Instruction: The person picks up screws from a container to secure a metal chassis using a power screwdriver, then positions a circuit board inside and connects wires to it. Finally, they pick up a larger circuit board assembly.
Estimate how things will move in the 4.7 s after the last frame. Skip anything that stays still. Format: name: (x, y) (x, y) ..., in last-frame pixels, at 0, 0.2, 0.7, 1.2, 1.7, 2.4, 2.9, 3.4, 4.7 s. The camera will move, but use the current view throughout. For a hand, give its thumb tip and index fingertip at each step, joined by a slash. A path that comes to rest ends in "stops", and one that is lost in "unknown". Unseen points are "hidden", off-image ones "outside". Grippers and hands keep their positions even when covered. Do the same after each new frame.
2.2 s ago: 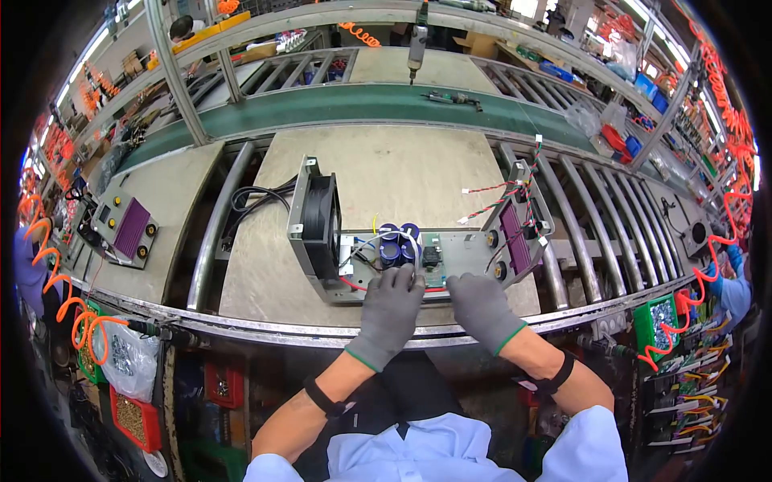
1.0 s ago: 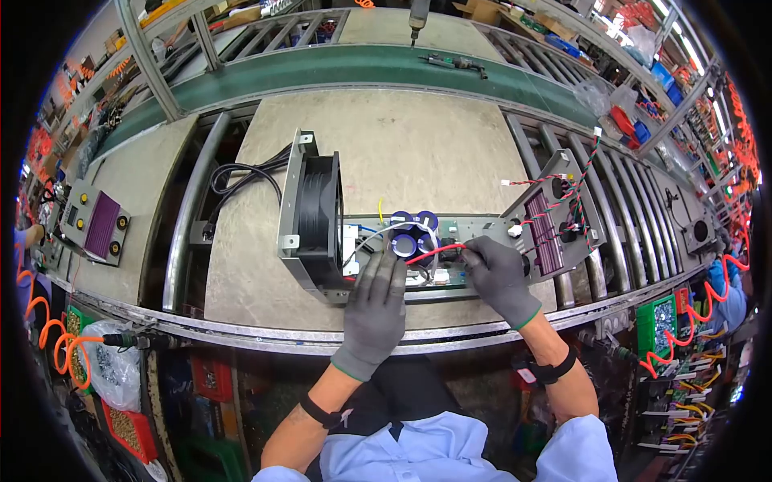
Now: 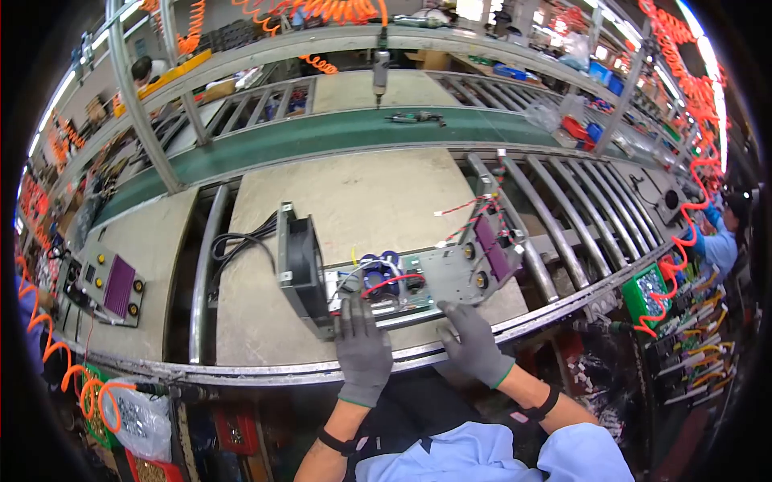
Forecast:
red and black cable with white connectors: hidden hidden hidden hidden hidden hidden (596, 385) (659, 350) (434, 257)
left hand: (382, 333)/(365, 300) (371, 337)/(357, 305) (379, 271)/(350, 256) (340, 272)/(344, 254) (370, 271)/(350, 242) (395, 353)/(389, 339) (396, 353)/(393, 340) (392, 354)/(389, 338) (365, 341)/(356, 322)
right hand: (444, 329)/(444, 304) (479, 355)/(480, 337) (450, 369)/(449, 352) (534, 382)/(536, 370) (602, 400)/(602, 397) (582, 371)/(586, 377) (596, 383)/(598, 386) (653, 343)/(652, 337) (399, 261)/(406, 263)

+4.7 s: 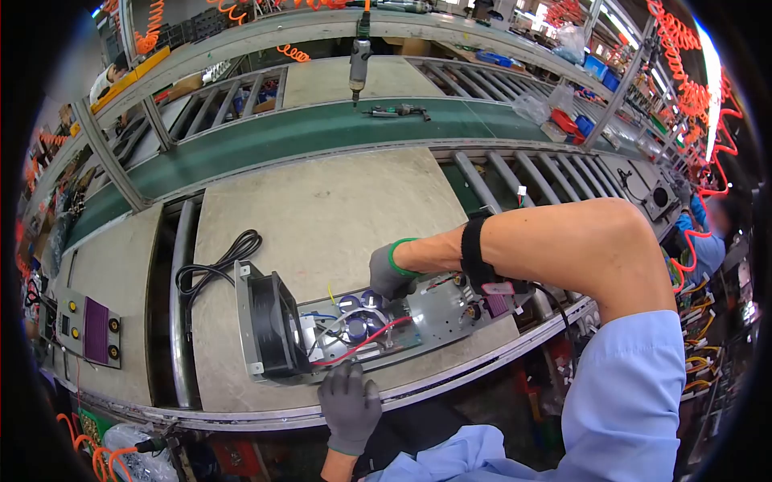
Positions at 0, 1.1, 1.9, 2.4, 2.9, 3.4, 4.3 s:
red and black cable with white connectors: (434, 282) (448, 294) (427, 285) (413, 280) stops
large green circuit board assembly with heatsinks: (682, 389) (682, 389) (682, 389) (682, 389) (682, 389) (677, 389) (694, 409)
left hand: (369, 385)/(358, 367) (374, 382)/(360, 368) (381, 379)/(367, 367) (382, 387)/(373, 373) (364, 387)/(355, 365) (364, 384)/(356, 362) (551, 442)/(553, 413)
right hand: (398, 292)/(405, 294) (385, 305)/(396, 301) (385, 308)/(394, 301) (368, 240)/(373, 225) (596, 381)/(596, 374) (696, 372)/(691, 375) unknown

